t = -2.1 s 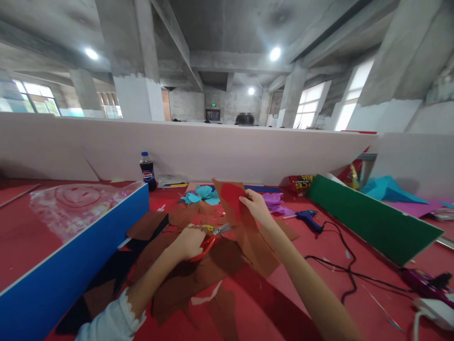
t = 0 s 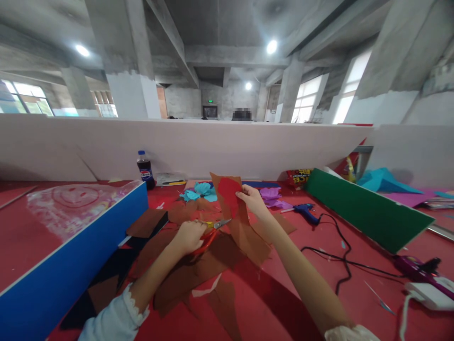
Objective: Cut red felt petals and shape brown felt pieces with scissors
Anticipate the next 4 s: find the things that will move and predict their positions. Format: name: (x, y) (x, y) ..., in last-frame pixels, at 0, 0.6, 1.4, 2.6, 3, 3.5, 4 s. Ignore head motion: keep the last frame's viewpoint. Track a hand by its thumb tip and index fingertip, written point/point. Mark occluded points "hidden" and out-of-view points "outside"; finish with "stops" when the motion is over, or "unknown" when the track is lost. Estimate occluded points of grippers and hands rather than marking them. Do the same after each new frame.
red petal shape on brown felt: (230, 197) (228, 197) (223, 199) (221, 200) (221, 199) (222, 198) (226, 197)
left hand: (202, 238)/(206, 231) (200, 239)/(209, 222) (200, 239)/(209, 222) (202, 242)/(209, 226) (200, 240)/(207, 222) stops

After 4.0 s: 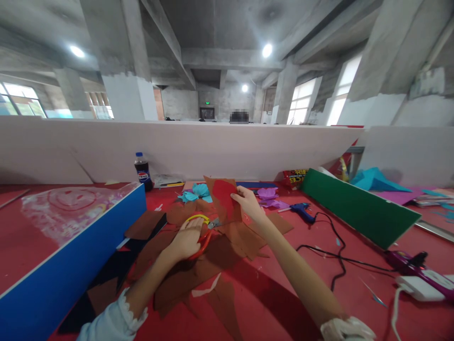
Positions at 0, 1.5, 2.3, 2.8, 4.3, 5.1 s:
scissors with red and yellow handles: (209, 227) (207, 228) (206, 227) (208, 228) (207, 237) (191, 245)
red petal shape on brown felt: (224, 197) (219, 201) (215, 203) (212, 204) (212, 206) (205, 212)
left hand: (197, 241)/(204, 220) (198, 239)/(203, 229) (197, 240)/(203, 222) (199, 240)/(205, 224) (205, 242)/(206, 235) (194, 211)/(207, 216)
right hand: (233, 195)/(231, 196) (229, 198)/(227, 198) (223, 201)/(223, 201) (220, 204)/(220, 203) (220, 203)/(220, 203) (210, 214)/(211, 213)

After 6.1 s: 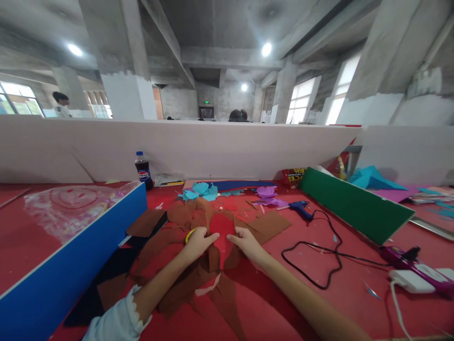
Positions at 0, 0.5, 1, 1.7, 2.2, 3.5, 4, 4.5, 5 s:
scissors with red and yellow handles: (193, 237) (193, 237) (208, 239) (202, 218) (211, 226) stops
red petal shape on brown felt: (222, 233) (222, 233) (228, 226) (236, 215) (237, 215) (238, 216) (235, 217) (234, 219) (233, 220)
right hand: (228, 237)/(224, 238) (229, 236)/(226, 237) (234, 228)/(231, 228) (240, 221)/(237, 219) (240, 221)/(237, 218) (241, 222)/(237, 217) (239, 224)/(236, 219) stops

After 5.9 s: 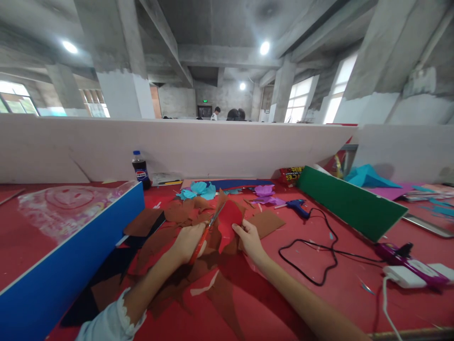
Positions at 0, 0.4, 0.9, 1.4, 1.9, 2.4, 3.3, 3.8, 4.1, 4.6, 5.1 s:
right hand: (233, 226)/(230, 221) (234, 225)/(230, 221) (233, 226)/(229, 223) (233, 226)/(229, 222) (234, 224)/(231, 223) (234, 225)/(230, 224) (235, 227)/(234, 230) (233, 229)/(230, 229) (233, 229)/(230, 230) (235, 228)/(233, 231) (243, 226)/(241, 228)

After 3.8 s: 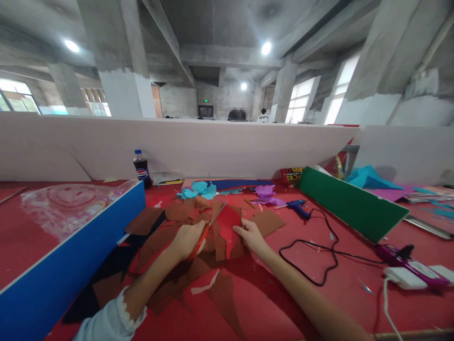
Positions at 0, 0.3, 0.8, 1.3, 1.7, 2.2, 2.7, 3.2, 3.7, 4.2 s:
red petal shape on brown felt: (229, 224) (228, 224) (229, 225) (236, 224) (241, 226) (244, 226) (243, 228) stops
right hand: (233, 228)/(230, 228) (234, 228)/(231, 229) (236, 227)/(234, 230) (244, 226)/(242, 228) (252, 222)/(255, 227) (255, 222)/(257, 227) (253, 224)/(255, 229) (256, 226)/(258, 230) stops

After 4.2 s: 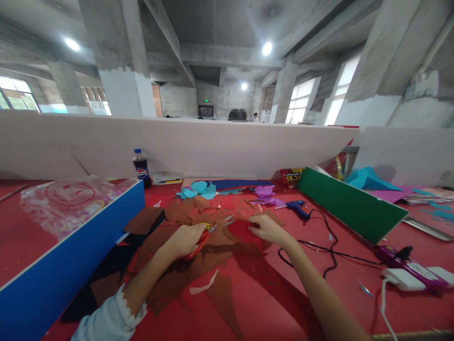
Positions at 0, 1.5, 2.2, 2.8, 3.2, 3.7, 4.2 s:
right hand: (254, 228)/(256, 232) (251, 230)/(253, 234) (253, 229)/(256, 233) (251, 232)/(252, 236) (251, 233)/(251, 237) (251, 234)/(248, 237) (250, 236)/(247, 239)

